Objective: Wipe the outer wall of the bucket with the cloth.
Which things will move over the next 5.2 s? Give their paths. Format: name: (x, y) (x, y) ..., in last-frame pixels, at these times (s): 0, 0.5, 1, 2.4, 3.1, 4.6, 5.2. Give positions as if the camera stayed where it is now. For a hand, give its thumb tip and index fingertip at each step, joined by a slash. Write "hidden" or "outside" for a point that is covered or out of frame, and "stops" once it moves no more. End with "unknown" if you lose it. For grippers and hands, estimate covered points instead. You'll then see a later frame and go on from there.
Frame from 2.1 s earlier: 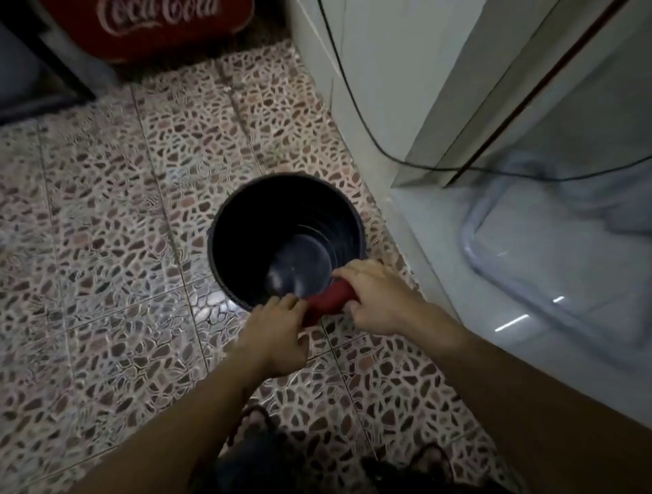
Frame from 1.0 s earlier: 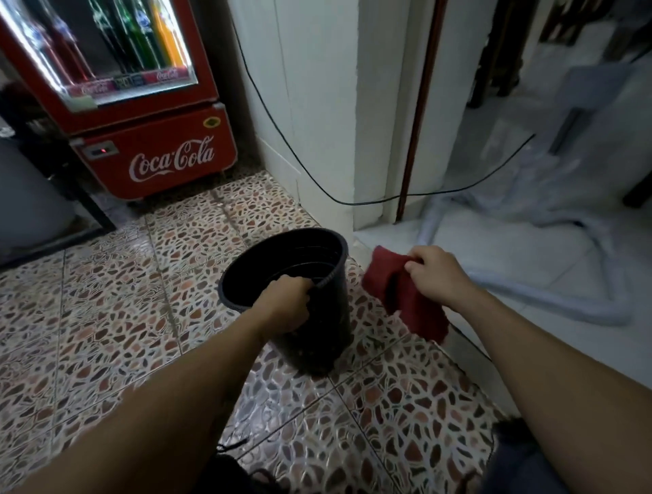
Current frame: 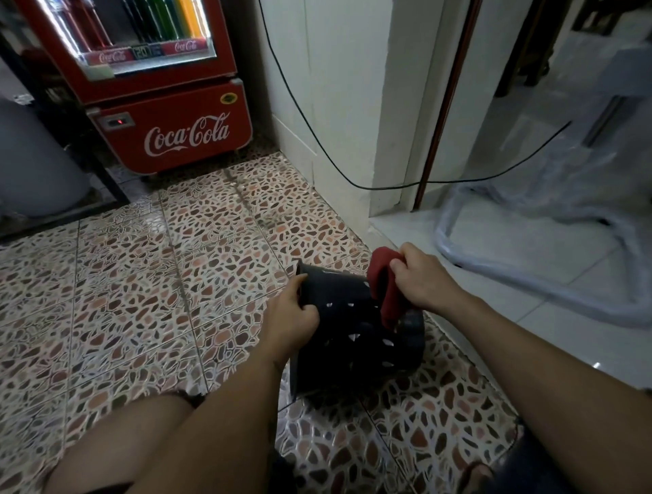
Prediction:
black plastic bucket: (351, 331) (348, 332) (361, 345) (362, 344) (354, 337) (361, 329) (360, 327)
red cloth: (386, 285) (357, 300) (385, 315) (392, 307) (387, 307) (405, 307) (403, 293)
left hand: (306, 309)/(309, 276) (304, 291)/(300, 270) (314, 303)/(324, 289) (317, 286)/(310, 270) (310, 304)/(309, 275) (309, 282)/(308, 263) (312, 285)/(308, 264)
right hand: (391, 259)/(396, 267) (352, 316)/(353, 285) (368, 335)/(372, 300) (376, 310)/(379, 290) (388, 328)/(368, 300) (387, 325)/(393, 295) (390, 300)/(393, 280)

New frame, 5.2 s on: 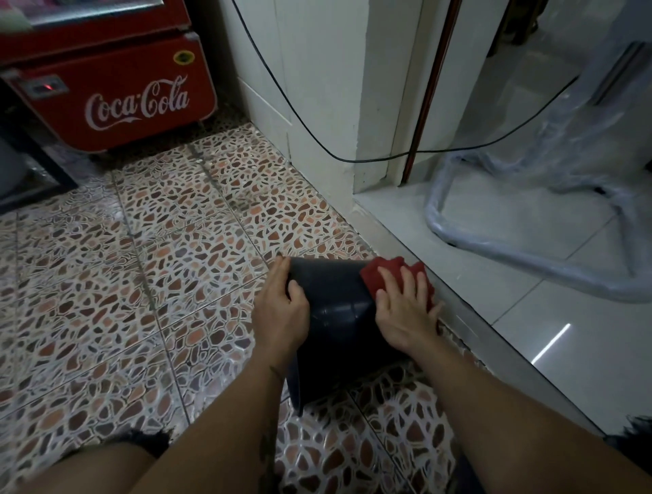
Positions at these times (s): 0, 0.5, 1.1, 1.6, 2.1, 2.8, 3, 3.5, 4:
black plastic bucket: (348, 326) (358, 357) (355, 349) (356, 345) (357, 340) (358, 343) (356, 361) (351, 362) (346, 357)
red cloth: (395, 282) (366, 310) (386, 300) (401, 303) (381, 309) (400, 302) (372, 316) (386, 307) (399, 312)
left hand: (290, 280)/(285, 255) (296, 292)/(293, 270) (311, 320)/(300, 285) (309, 302)/(300, 270) (307, 297)/(302, 265) (304, 289)/(302, 267) (282, 292)/(279, 277) (297, 324)/(288, 287) (298, 320)/(283, 286)
right hand: (381, 291)/(383, 267) (351, 330)/(345, 294) (375, 300)/(371, 277) (383, 309)/(392, 284) (372, 334)/(370, 296) (387, 316)/(389, 288) (359, 328)/(352, 297) (364, 309)/(365, 285) (389, 325)/(391, 297)

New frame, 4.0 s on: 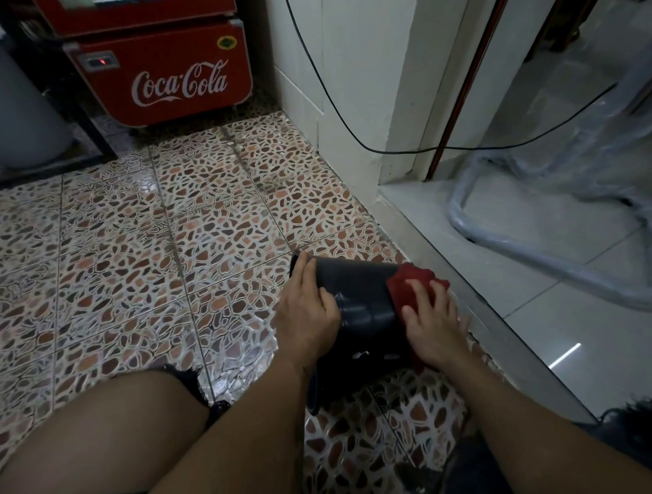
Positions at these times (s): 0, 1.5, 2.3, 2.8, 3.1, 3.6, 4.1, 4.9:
black plastic bucket: (365, 326) (361, 317) (356, 305) (366, 329) (364, 331) (363, 327) (361, 321) (360, 322)
red cloth: (416, 293) (395, 284) (395, 269) (360, 292) (406, 292) (415, 292) (379, 289) (401, 288)
left hand: (324, 287)/(312, 256) (308, 261)/(309, 240) (323, 289)/(312, 252) (310, 275)/(311, 258) (314, 284)/(302, 253) (311, 280)/(301, 251) (304, 268)/(300, 243) (305, 269)/(304, 246)
right hand: (405, 303)/(409, 280) (381, 306)/(380, 271) (369, 271)/(372, 250) (364, 309)/(353, 279) (395, 304)/(393, 275) (404, 299)/(407, 275) (371, 314)/(361, 294) (386, 298)/(386, 272)

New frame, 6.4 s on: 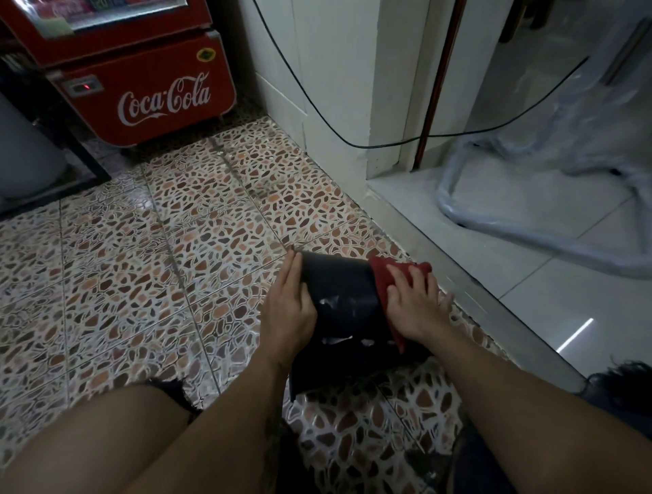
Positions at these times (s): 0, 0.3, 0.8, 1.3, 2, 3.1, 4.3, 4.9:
black plastic bucket: (354, 322) (355, 314) (356, 308) (357, 307) (361, 298) (358, 313) (365, 310) (366, 306)
red cloth: (400, 288) (344, 280) (385, 276) (387, 273) (402, 274) (361, 287) (375, 283) (385, 275)
left hand: (302, 280)/(298, 250) (295, 266)/(297, 244) (297, 258)/(297, 238) (299, 256)/(299, 237) (306, 283)/(302, 247) (301, 264)/(304, 246) (312, 262)/(309, 242) (306, 250)/(306, 235)
right hand: (393, 284)/(392, 264) (331, 302)/(325, 268) (358, 286)/(356, 255) (363, 275)/(366, 250) (390, 275)/(392, 249) (356, 313)/(335, 280) (365, 307)/(359, 267) (372, 291)/(363, 257)

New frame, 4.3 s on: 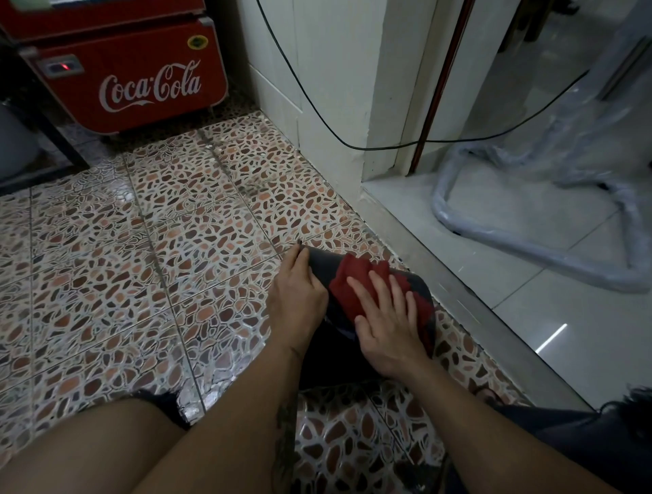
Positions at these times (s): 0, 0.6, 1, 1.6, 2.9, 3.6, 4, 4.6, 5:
black plastic bucket: (361, 320) (361, 315) (359, 311) (366, 361) (366, 361) (368, 352) (364, 339) (363, 327) (359, 331)
red cloth: (372, 291) (381, 283) (404, 270) (397, 311) (372, 308) (379, 306) (405, 298) (395, 305) (357, 289)
left hand: (307, 267)/(304, 246) (300, 255)/(300, 238) (315, 291)/(304, 254) (310, 288)/(309, 271) (305, 289)/(311, 270) (307, 275)/(306, 258) (308, 262)/(305, 249) (302, 287)/(306, 252) (302, 292)/(305, 257)
right hand: (361, 316)/(355, 274) (368, 300)/(360, 263) (397, 277)/(392, 253) (402, 324)/(381, 294) (373, 332)/(335, 293) (352, 312)/(334, 277) (389, 307)/(386, 276) (378, 330)/(370, 286) (342, 312)/(323, 273)

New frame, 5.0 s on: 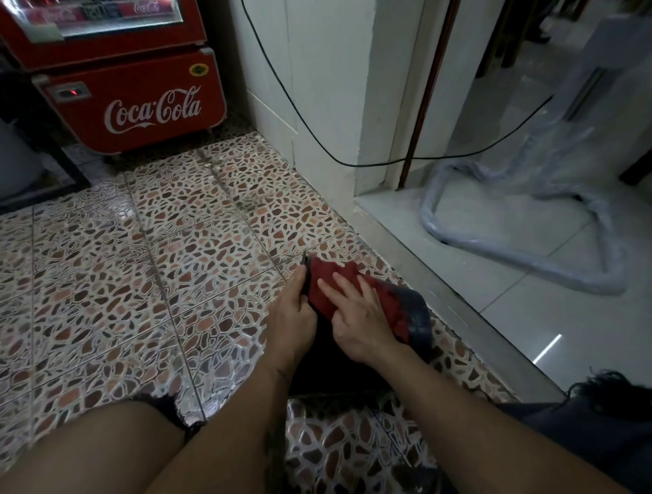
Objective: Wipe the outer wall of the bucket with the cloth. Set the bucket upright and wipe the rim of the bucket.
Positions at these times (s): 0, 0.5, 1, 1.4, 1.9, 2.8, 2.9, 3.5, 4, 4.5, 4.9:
black plastic bucket: (354, 332) (356, 324) (364, 325) (368, 346) (362, 346) (365, 338) (363, 341) (369, 346) (318, 276) (314, 270) (319, 271)
red cloth: (351, 293) (365, 279) (356, 280) (410, 311) (370, 305) (404, 315) (411, 310) (408, 304) (392, 299) (385, 314) (390, 316)
left hand: (301, 297)/(303, 264) (302, 292)/(302, 260) (307, 297)/(309, 262) (326, 283)/(323, 255) (315, 288)/(322, 261) (317, 273)/(320, 253) (316, 276)/(316, 255) (319, 279)/(323, 259) (332, 267)/(357, 233) (338, 315)/(342, 288) (355, 290)/(365, 275)
right hand: (338, 315)/(320, 279) (355, 270)/(347, 260) (343, 283)/(321, 266) (410, 326)/(396, 300) (352, 316)/(336, 286) (381, 331)/(383, 292) (393, 320)/(396, 288) (395, 307)/(392, 289) (396, 274)/(388, 254) (391, 283)/(379, 273) (379, 316)/(374, 286)

